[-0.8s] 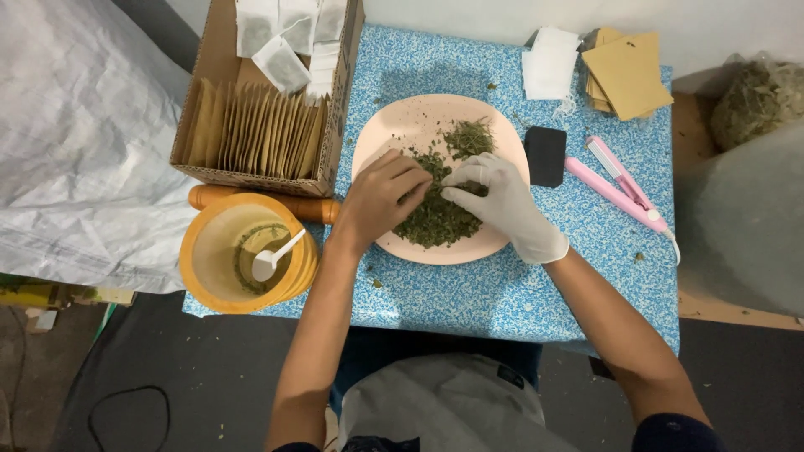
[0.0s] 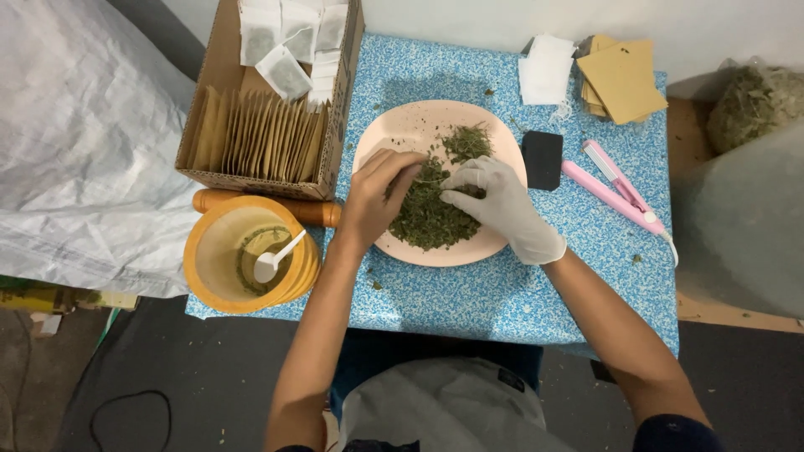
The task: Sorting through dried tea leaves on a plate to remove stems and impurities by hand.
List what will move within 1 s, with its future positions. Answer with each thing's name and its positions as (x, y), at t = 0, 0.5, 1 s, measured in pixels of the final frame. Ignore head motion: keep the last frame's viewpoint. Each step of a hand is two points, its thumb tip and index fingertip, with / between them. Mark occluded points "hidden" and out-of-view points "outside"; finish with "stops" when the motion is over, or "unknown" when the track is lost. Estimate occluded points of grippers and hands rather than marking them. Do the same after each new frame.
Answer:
left hand: (418, 165)/(431, 157) (414, 165)/(429, 157) (396, 160)/(410, 187)

